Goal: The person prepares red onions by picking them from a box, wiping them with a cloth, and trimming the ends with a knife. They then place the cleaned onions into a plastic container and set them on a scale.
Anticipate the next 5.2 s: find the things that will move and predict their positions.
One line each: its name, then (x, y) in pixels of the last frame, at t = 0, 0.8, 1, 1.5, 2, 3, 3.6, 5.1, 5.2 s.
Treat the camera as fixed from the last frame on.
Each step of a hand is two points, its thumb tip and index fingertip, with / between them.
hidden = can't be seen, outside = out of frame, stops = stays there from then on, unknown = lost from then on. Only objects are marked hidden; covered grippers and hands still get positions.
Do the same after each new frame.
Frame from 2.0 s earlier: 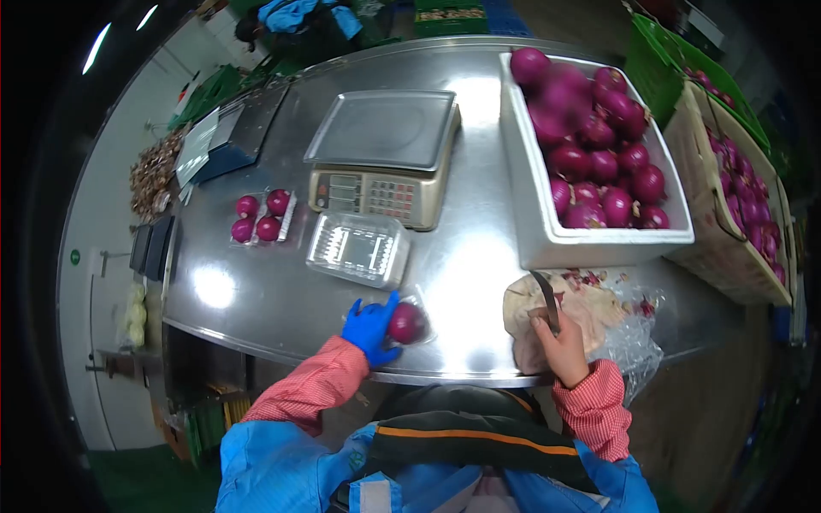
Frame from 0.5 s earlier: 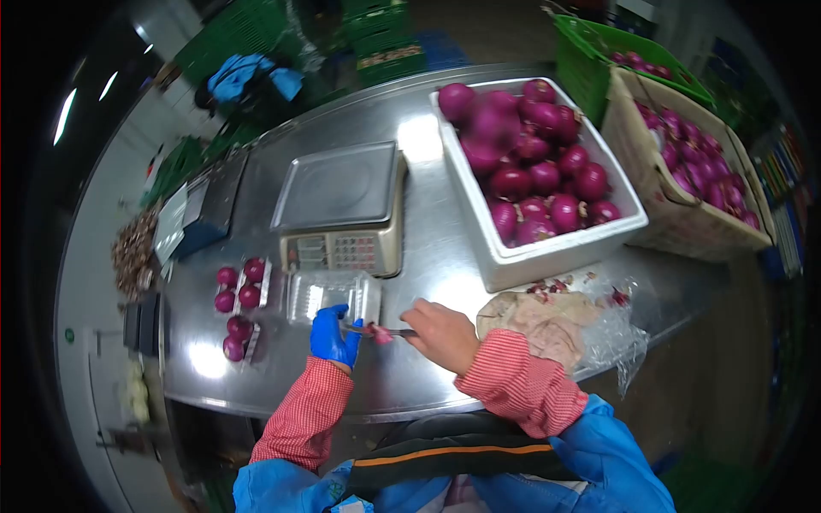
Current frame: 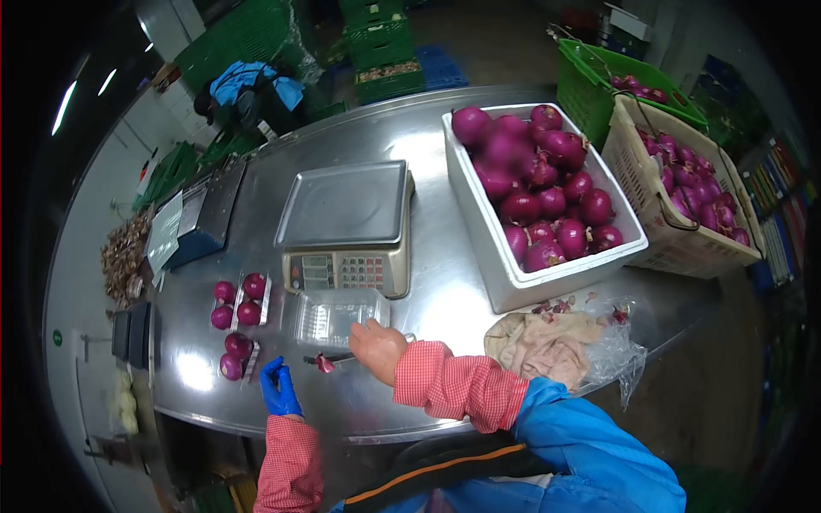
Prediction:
curved knife: (336, 358) hidden hidden hidden (578, 319) (627, 321) (598, 331) (571, 348) (580, 342)
beige cloth: (541, 346) (541, 346) (541, 346) (541, 346) (541, 346) (541, 346) (541, 346) (553, 339) (548, 329)
clear plastic tray: (344, 317) (444, 335) (453, 328) (478, 307) stops
clear plastic tray: hidden hidden (483, 335) (515, 367) stops
red onion: (471, 126) (471, 126) (473, 126) (465, 131) (553, 306) (589, 319) (571, 346) hidden (549, 349)
left hand: (283, 369)/(277, 360) (451, 154)/(446, 116) (470, 149)/(468, 96) (481, 141)/(458, 115) (564, 329)/(556, 277) (587, 338)/(567, 296) (574, 375)/(572, 316) (551, 339)/(545, 324) (541, 327)/(553, 331)
right hand: (368, 351)/(366, 349) (475, 361)/(487, 354) (483, 355)/(495, 349) (528, 333)/(531, 329) (596, 325)/(597, 305) (603, 339)/(599, 310) (606, 342)/(610, 323) (574, 352)/(584, 329) (580, 339)/(589, 318)

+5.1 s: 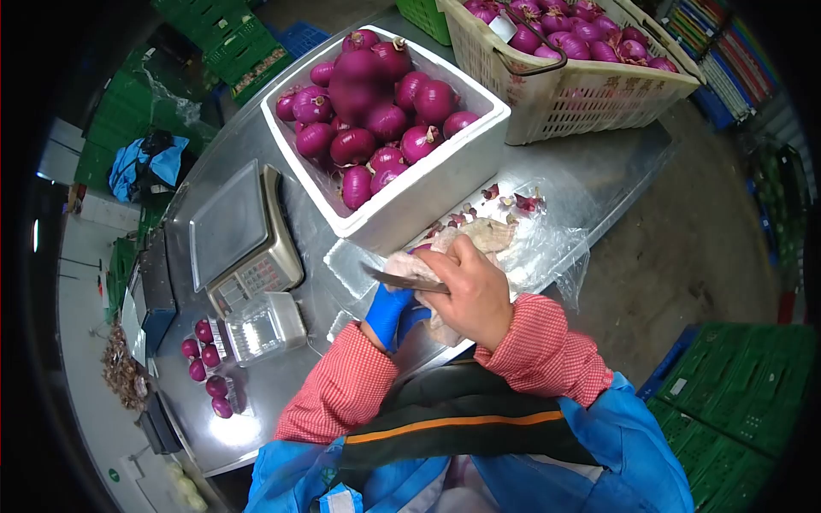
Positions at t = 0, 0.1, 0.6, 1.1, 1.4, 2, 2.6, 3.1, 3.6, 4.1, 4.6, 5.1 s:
curved knife: (413, 283) (426, 270) (484, 214) (402, 304) (450, 264) (453, 269) (483, 257) (474, 261) (460, 220) (514, 202) (455, 266) (485, 236)
beige cloth: (434, 267) (424, 258) (459, 268) (423, 272) (439, 288) (450, 290) stops
red onion: hidden (420, 284) (432, 276) (390, 277) (366, 278) (338, 270) stops
red onion: hidden hidden hidden hidden hidden hidden (311, 104) (316, 100) (339, 169) (430, 278) (428, 278) (447, 264)
left hand: (414, 273)/(419, 255) (398, 264)/(426, 259) (399, 263)/(443, 263) (400, 286)/(430, 261) (345, 275)/(360, 263) (343, 101)/(323, 67) (293, 117)/(290, 79) (332, 108)/(314, 80) (297, 148)/(360, 138) (407, 266)/(437, 251) (424, 286)/(428, 242) (471, 303)/(424, 211)
right hand: (426, 285)/(431, 252) (428, 266)/(435, 235) (454, 237)/(449, 235) (413, 289)/(426, 264) (443, 274)/(453, 262) (458, 277)/(465, 246) (482, 263)/(483, 252) (479, 265)/(479, 257) (438, 243)/(447, 207) (481, 215)/(473, 220) (488, 269)/(486, 259) (466, 258)/(461, 228)

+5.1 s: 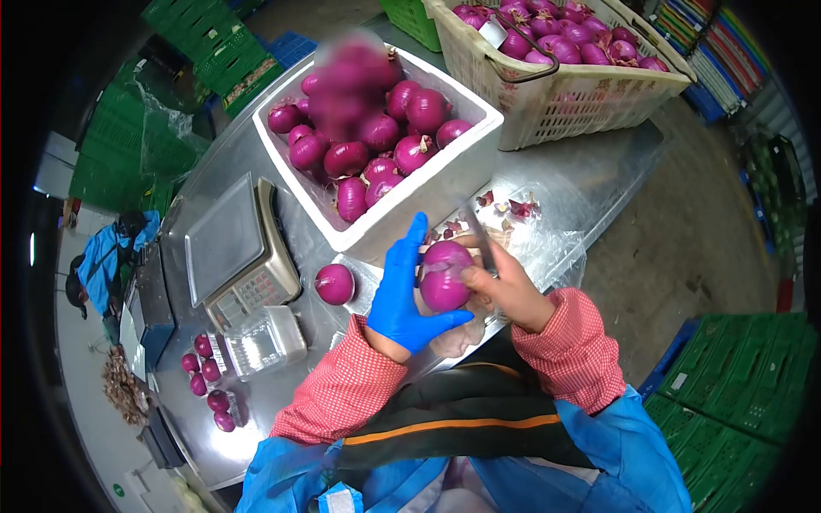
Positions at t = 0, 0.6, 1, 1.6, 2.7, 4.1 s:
curved knife: (482, 246) (460, 268) (458, 274) (493, 228) (525, 243) (469, 278)
red onion: (445, 276) (428, 266) (443, 284) (485, 257) (530, 217) (530, 217)
red onion: (426, 110) (426, 110) (426, 110) (426, 110) (411, 94) (425, 272)
left hand: (471, 313)/(421, 223) (433, 297)/(418, 233) (455, 311)/(439, 242) (470, 247)/(465, 228) (382, 70)/(413, 80) (417, 280)/(428, 247)
right hand: (464, 269)/(458, 238) (481, 276)/(478, 259) (496, 264)/(494, 259) (483, 274)/(485, 226) (522, 249)/(524, 240) (458, 293)/(456, 250)

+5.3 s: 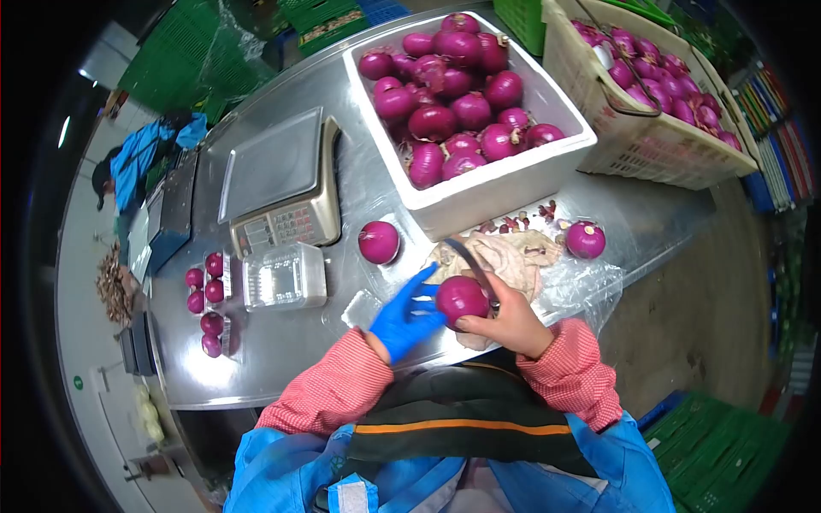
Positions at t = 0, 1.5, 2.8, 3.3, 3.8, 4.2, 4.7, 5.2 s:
curved knife: (477, 272) (292, 302) (277, 309) (328, 296) (393, 280) (450, 265) (560, 183) (567, 220)
clear plastic tray: (387, 251) (275, 328) (204, 261) (205, 257) stops
red onion: (378, 241) (261, 327) hidden hidden (200, 263) stops
red onion: (463, 301) (283, 312) (200, 246) (201, 243) stops
red onion: hidden hidden hidden hidden (410, 71) (464, 55) (524, 94) (526, 209)
left hand: (444, 319)/(436, 268) (245, 333)/(249, 326) (212, 261)/(194, 245) (205, 241)/(192, 225) (309, 178)/(319, 149) (488, 58)/(450, 20) (515, 130)/(508, 79) (517, 258)/(517, 176)
right hand: (458, 324)/(466, 273) (304, 327)/(306, 313) (280, 315)/(274, 308) (363, 305)/(378, 292) (392, 261)/(402, 256) (450, 280)/(455, 268) (564, 204)/(565, 184) (556, 228)/(562, 212)

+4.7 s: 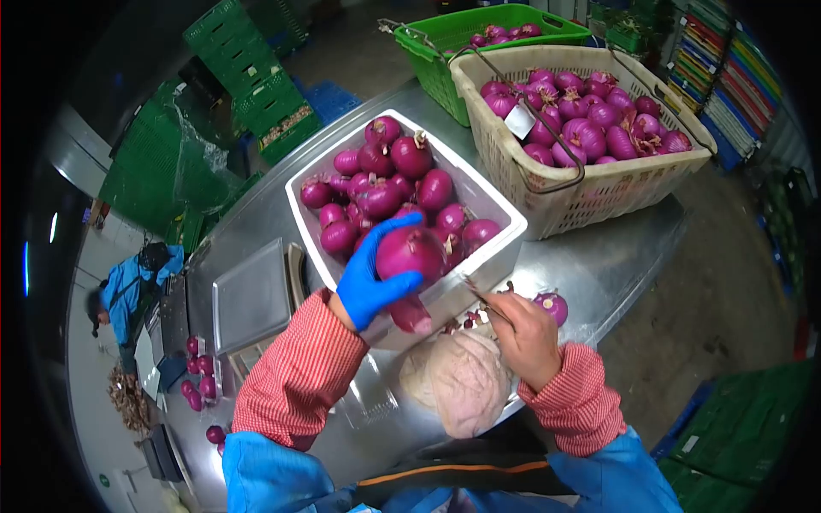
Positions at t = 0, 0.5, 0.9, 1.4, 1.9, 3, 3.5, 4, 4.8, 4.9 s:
curved knife: (485, 300) (504, 326) (500, 344) (467, 364) (500, 329) (574, 278) (472, 336) (445, 369) (457, 362) (450, 378)
red onion: (409, 258) (434, 357) (455, 349) (446, 360) (453, 357) (579, 297) stops
red onion: (339, 237) (339, 237) (339, 237) (339, 237) (339, 237) (343, 234) (389, 307) (434, 380) stops
left hand: (420, 280)/(411, 217) (449, 387)/(436, 315) (448, 358)/(458, 329) (452, 379)/(448, 333) (427, 340)/(469, 335) (342, 257)/(351, 218) (379, 322)/(400, 270) (425, 386)/(441, 345) (432, 385)/(427, 337) (438, 390)/(430, 343)
right hand: (492, 318)/(490, 299) (493, 337)/(498, 319) (474, 372)/(483, 337) (492, 368)/(488, 354) (500, 346)/(502, 324) (577, 302)/(593, 285) (479, 342)/(474, 323) (481, 356)/(470, 333) (472, 379)/(469, 347) (477, 377)/(471, 356)

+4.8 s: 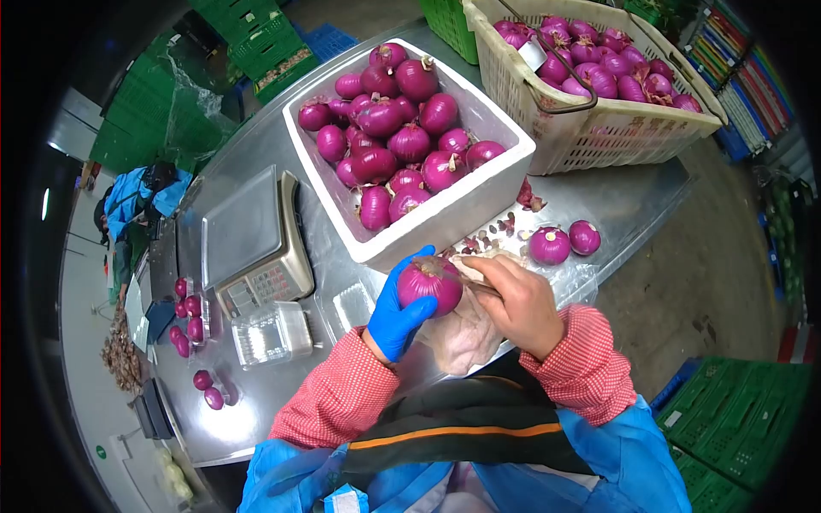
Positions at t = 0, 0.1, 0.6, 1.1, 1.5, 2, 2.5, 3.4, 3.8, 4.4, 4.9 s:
curved knife: (459, 277) (450, 294) (488, 269) (488, 268) (473, 280) (408, 331) (480, 261) (453, 286) (466, 290) (498, 259) (470, 303)
beige cloth: (462, 331) (462, 331) (462, 331) (462, 331) (454, 314) (418, 282) (458, 320) stops
red onion: (430, 286) (431, 292) (429, 298) (424, 295) (408, 310) (427, 308) (444, 306) (342, 325) stops
red onion: (373, 164) (373, 164) (373, 164) (373, 164) (373, 164) (373, 164) (373, 164) (373, 164) (378, 159) (448, 276) (458, 312)
left hand: (431, 300)/(426, 252) (437, 308)/(429, 259) (441, 320)/(432, 264) (456, 320)/(411, 258) (420, 327)/(405, 281) (457, 315)/(441, 270) (446, 312)/(430, 278) (374, 166)/(343, 135) (393, 162)/(361, 142) (461, 298)/(430, 232) (469, 330)/(463, 276)
right hand: (475, 298)/(473, 260) (480, 295)/(475, 270) (509, 278)/(504, 254) (508, 280)/(503, 256) (463, 301)/(475, 262) (426, 336)/(428, 307) (472, 281)/(461, 271) (461, 300)/(467, 262) (479, 302)/(481, 279) (476, 283)/(477, 258) (509, 290)/(507, 284)

